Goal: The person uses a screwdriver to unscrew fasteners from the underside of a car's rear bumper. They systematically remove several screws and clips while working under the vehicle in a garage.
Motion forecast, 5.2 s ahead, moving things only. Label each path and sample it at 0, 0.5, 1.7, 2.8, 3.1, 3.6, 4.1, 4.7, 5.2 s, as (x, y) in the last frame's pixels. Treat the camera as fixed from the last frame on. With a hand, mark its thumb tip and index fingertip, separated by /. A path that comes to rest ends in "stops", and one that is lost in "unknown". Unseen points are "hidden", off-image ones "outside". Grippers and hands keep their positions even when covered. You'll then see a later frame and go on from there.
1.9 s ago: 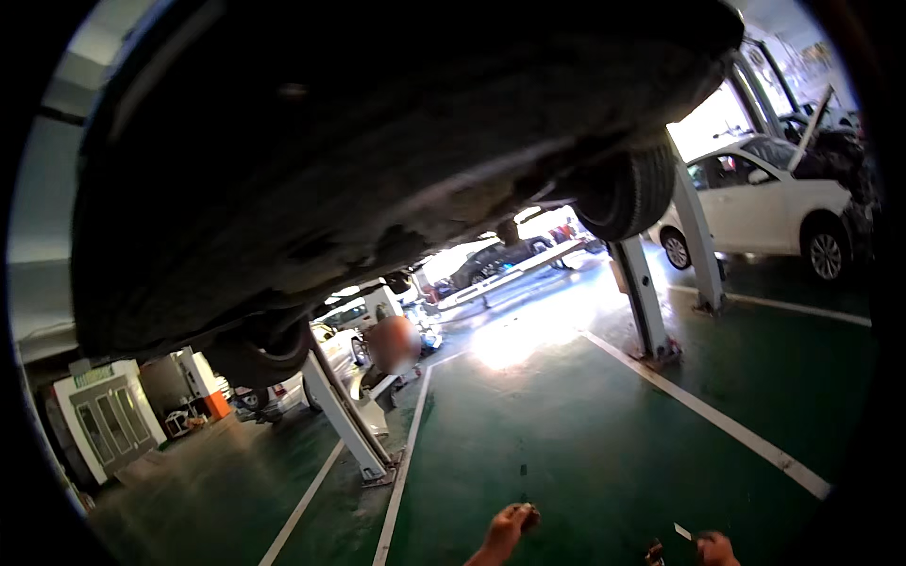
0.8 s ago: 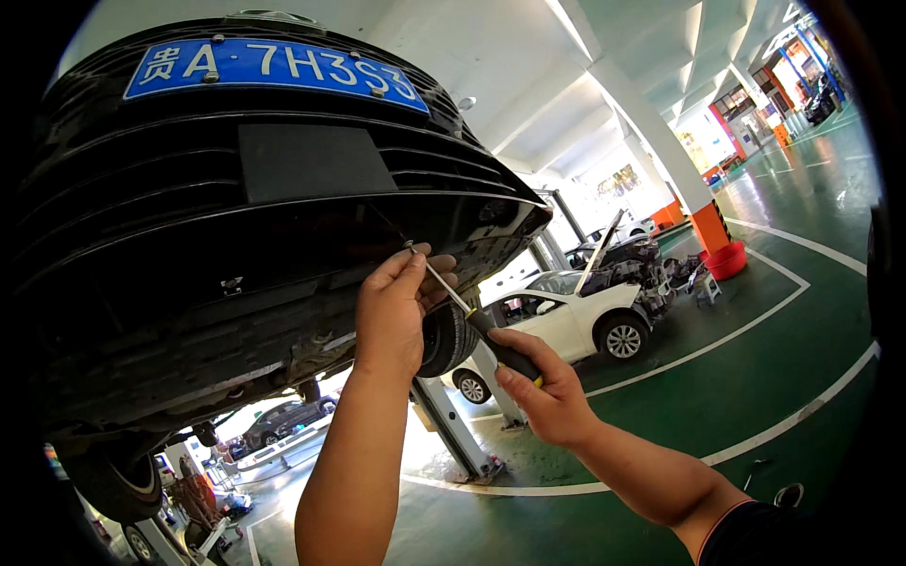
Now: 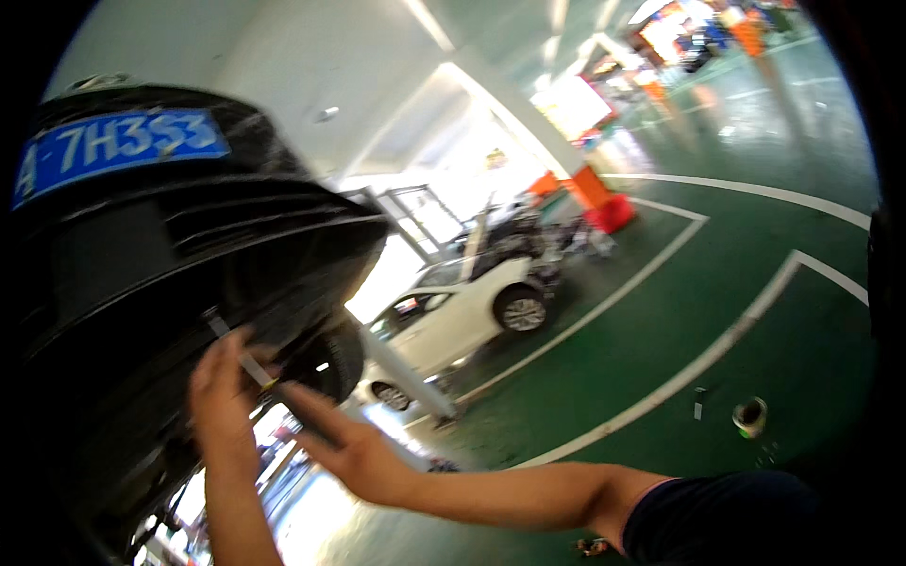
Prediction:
black and yellow screwdriver: (278, 391) (285, 367) (270, 366) (350, 372) (352, 380) (355, 393) (342, 380) (322, 388) (336, 383)
small metal screw: (210, 313) (227, 290) (227, 283) (252, 274) (256, 270) (251, 278) (248, 279) (231, 297) (231, 300)
left hand: (231, 336)/(247, 334) (247, 312)/(262, 311) (238, 304)/(262, 308) (265, 276)/(288, 271) (257, 284)/(280, 280) (255, 282)/(281, 272) (247, 281)/(283, 279) (250, 283)/(284, 275) (240, 287)/(264, 285)
right hand: (301, 439)/(291, 386) (297, 409)/(296, 355) (280, 389)/(272, 339) (359, 362)/(340, 382) (335, 376)/(340, 346) (333, 399)/(335, 349) (330, 387)/(329, 353) (345, 411)/(317, 397) (347, 413)/(331, 375)

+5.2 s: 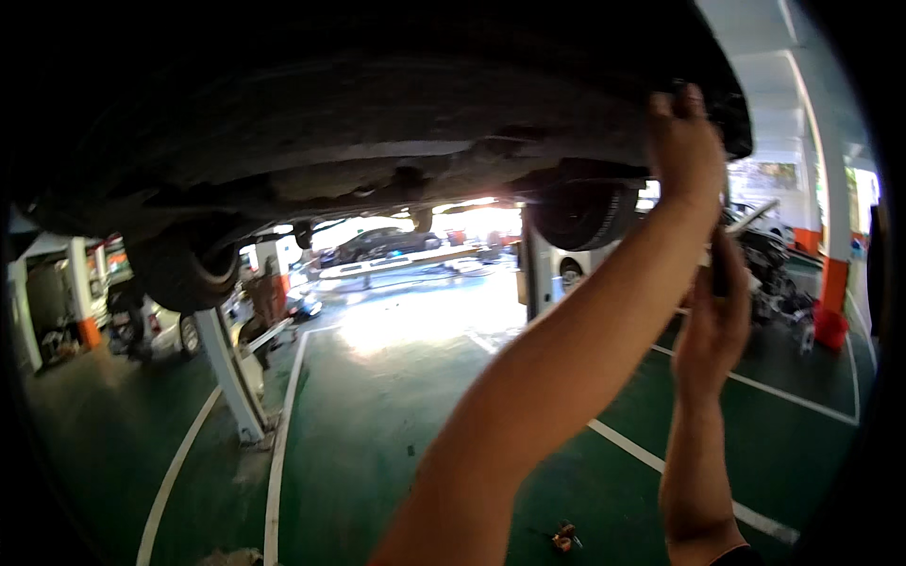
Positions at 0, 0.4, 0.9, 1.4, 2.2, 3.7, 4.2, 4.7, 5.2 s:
black and yellow screwdriver: (719, 241) (676, 194) (680, 198) (678, 201) (662, 235) (715, 199) (714, 193) stops
left hand: (683, 86)/(687, 105) (657, 85)/(669, 111) (674, 97)/(672, 110) (673, 102)/(672, 109) (664, 90)/(666, 109) (705, 134)/(710, 140) (708, 135)/(710, 155) (706, 126)/(709, 150) (714, 136)/(716, 163)
right hand: (703, 273)/(719, 230) (663, 279)/(686, 234) (713, 270)/(697, 239) (703, 275)/(666, 260) (711, 307)/(685, 278) (733, 252)/(729, 235) (704, 240)/(717, 208) (703, 226)/(720, 200) (710, 215)/(719, 190)

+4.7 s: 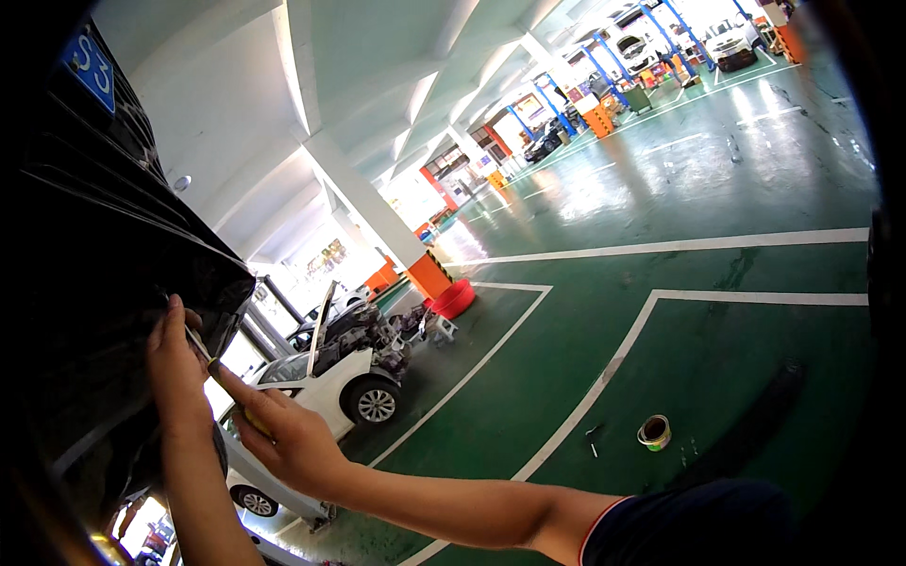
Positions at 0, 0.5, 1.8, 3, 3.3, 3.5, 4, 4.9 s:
black and yellow screwdriver: (215, 368) (217, 367) (221, 374) (236, 380) (226, 364) (230, 366) (234, 369) (273, 354)
left hand: (170, 296)/(190, 321) (184, 300)/(205, 330) (167, 319)/(186, 340) (168, 305)/(184, 311) (174, 307)/(194, 327) (177, 306)/(200, 332) (175, 305)/(203, 319) (224, 408)/(240, 409)
right hand: (238, 417)/(232, 369) (232, 399)/(224, 358) (267, 443)/(251, 397) (276, 427)/(271, 377) (268, 421)/(255, 380) (278, 412)/(266, 384) (281, 412)/(270, 383) (305, 390)/(298, 363)

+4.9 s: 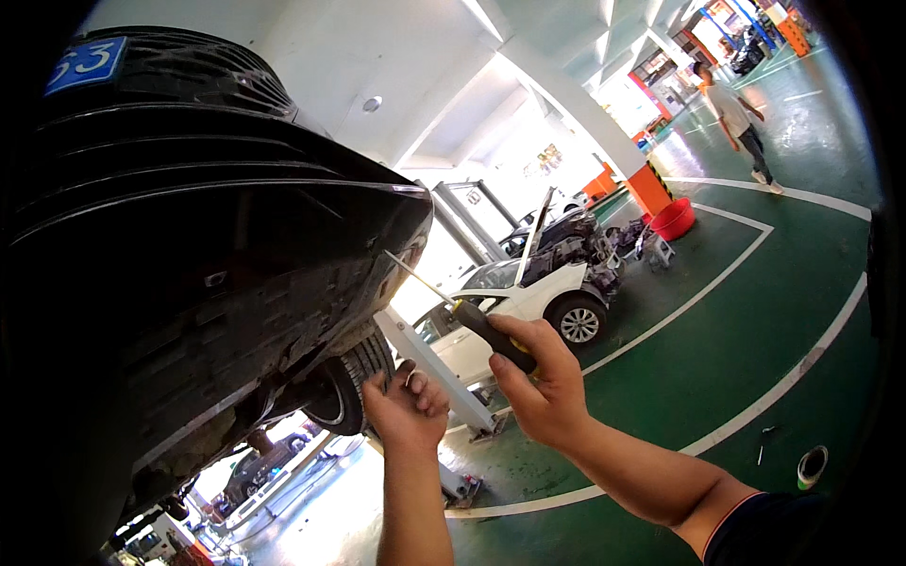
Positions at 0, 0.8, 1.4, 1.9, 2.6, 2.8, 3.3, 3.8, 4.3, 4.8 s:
black and yellow screwdriver: (460, 307) (441, 302) (430, 306) (431, 305) (432, 301) (430, 306) (433, 305) (433, 302) (441, 304) (442, 301)
small metal screw: (385, 252) (373, 245) stops
left hand: (389, 358)/(409, 361) (381, 255)/(396, 252) (393, 261)/(413, 267) (403, 266)/(425, 287) (399, 260)/(421, 280) (397, 262)/(419, 282) (394, 259)/(419, 277) (394, 256)/(411, 271) (395, 255)/(406, 269) (402, 257)/(417, 274)
right hand: (499, 362)/(498, 323) (471, 346)/(470, 314) (455, 334)/(433, 309) (461, 341)/(453, 305) (463, 354)/(453, 319) (472, 347)/(464, 317) (466, 362)/(463, 323) (466, 371)/(465, 329) (483, 367)/(470, 334) (485, 368)/(482, 328)

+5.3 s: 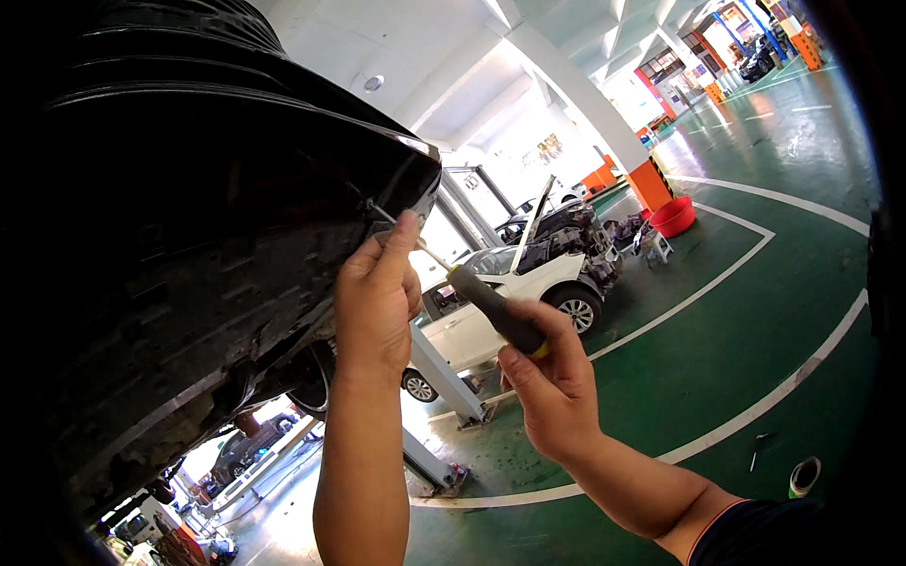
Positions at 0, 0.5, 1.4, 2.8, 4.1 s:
black and yellow screwdriver: (456, 275) (497, 279) (647, 383) (557, 423) hidden
left hand: (402, 223)/(422, 245) (368, 195)/(395, 202) (384, 201)/(401, 196) (412, 479)/(431, 494) unknown
right hand: (512, 343)/(510, 299) (556, 343)/(555, 299) (684, 394)/(677, 383) (635, 476)/(634, 419) unknown

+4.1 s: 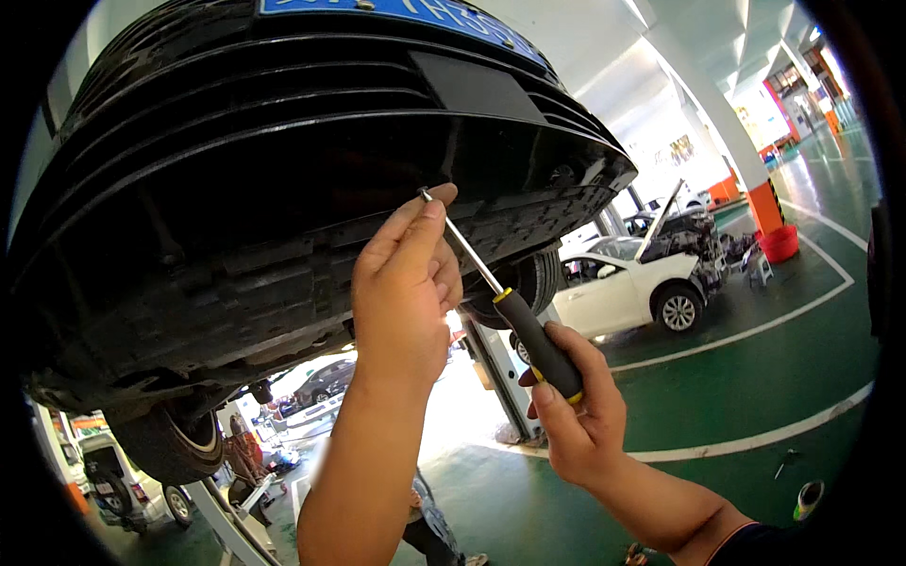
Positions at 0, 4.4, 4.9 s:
black and yellow screwdriver: (505, 297) (500, 262) (484, 295)
right hand: (534, 389)/(546, 333) (581, 310)/(582, 257) (571, 383)/(581, 326)

